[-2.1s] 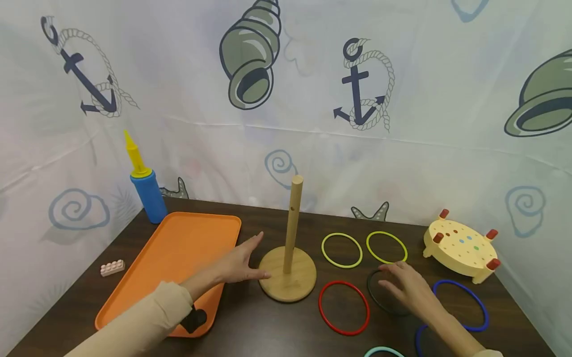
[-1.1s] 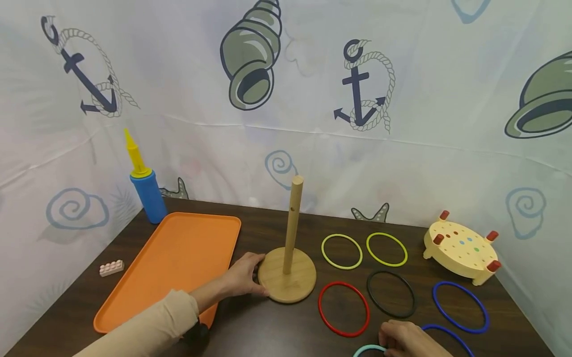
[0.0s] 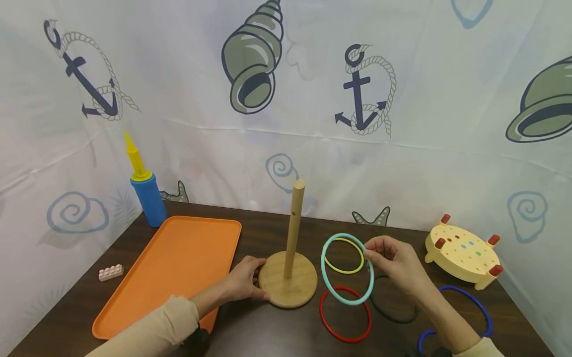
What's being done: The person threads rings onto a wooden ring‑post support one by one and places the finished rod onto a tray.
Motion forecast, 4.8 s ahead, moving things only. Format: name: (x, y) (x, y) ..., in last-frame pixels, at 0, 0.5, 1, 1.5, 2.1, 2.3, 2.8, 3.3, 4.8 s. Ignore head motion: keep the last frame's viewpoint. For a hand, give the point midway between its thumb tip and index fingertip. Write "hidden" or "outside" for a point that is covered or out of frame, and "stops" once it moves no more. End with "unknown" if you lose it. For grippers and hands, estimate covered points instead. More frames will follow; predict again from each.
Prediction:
light turquoise ring: (348, 269) (324, 210) (300, 212) (296, 257) (290, 276) (289, 277) stops
right hand: (356, 252) (336, 200) (313, 204) (308, 246) (301, 263) (300, 265) (298, 267) (304, 264) (328, 289)

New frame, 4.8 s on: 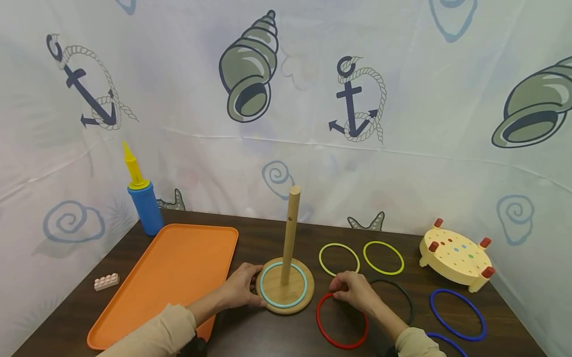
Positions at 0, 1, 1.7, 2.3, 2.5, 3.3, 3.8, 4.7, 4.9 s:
red ring: (342, 320) (334, 325) (334, 287) (324, 235) (317, 226) (295, 228) (287, 277) (284, 284) (283, 283)
right hand: (325, 293) (325, 298) (333, 263) (327, 214) (322, 205) (301, 213) (292, 258) (288, 265) (288, 265)

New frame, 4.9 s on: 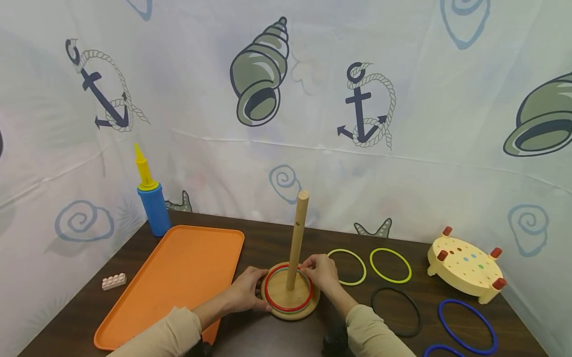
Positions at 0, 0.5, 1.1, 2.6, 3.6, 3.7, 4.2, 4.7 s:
dark blue ring: (445, 353) (445, 353) (445, 353) outside outside outside (397, 345) (369, 292)
right hand: (294, 269) (295, 271) (300, 269) (429, 339) (418, 346) (415, 341) (396, 317) (373, 267)

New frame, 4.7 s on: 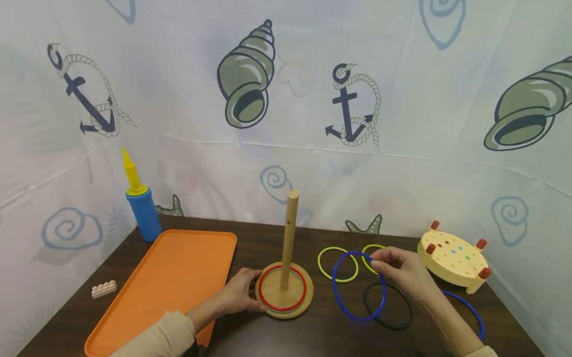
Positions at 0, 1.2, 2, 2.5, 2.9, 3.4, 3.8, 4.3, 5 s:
dark blue ring: (359, 286) (293, 213) (285, 274) (281, 281) (282, 284) (283, 286) stops
right hand: (363, 263) (305, 198) (294, 255) (289, 265) (291, 267) (291, 269) (291, 269) (291, 270) (317, 254)

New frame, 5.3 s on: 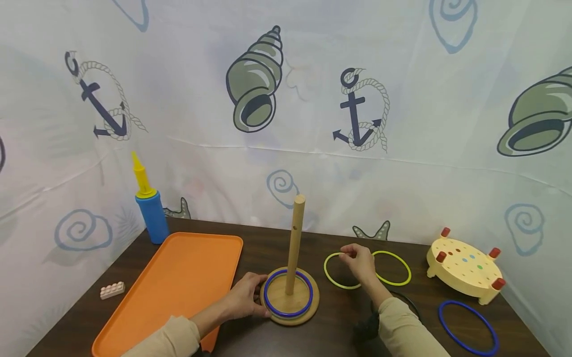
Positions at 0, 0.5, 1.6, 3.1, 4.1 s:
pale yellow-green ring: (344, 270) (344, 270) (344, 272) (340, 256) (320, 219)
right hand: (334, 253) (338, 250) (338, 254) (347, 239) (328, 199)

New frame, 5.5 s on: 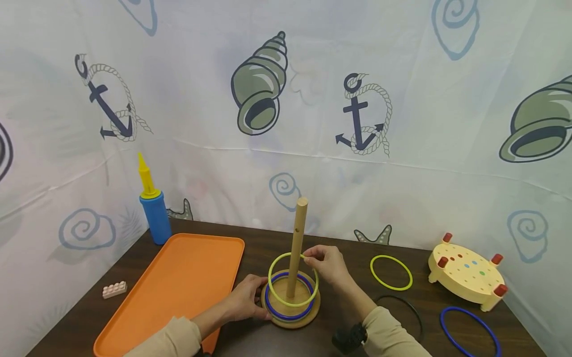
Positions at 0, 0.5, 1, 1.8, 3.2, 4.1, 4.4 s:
pale yellow-green ring: (293, 279) (290, 289) (289, 292) stops
right hand: (297, 258) (294, 268) (293, 271) (292, 274) (346, 269) (398, 296) (399, 299)

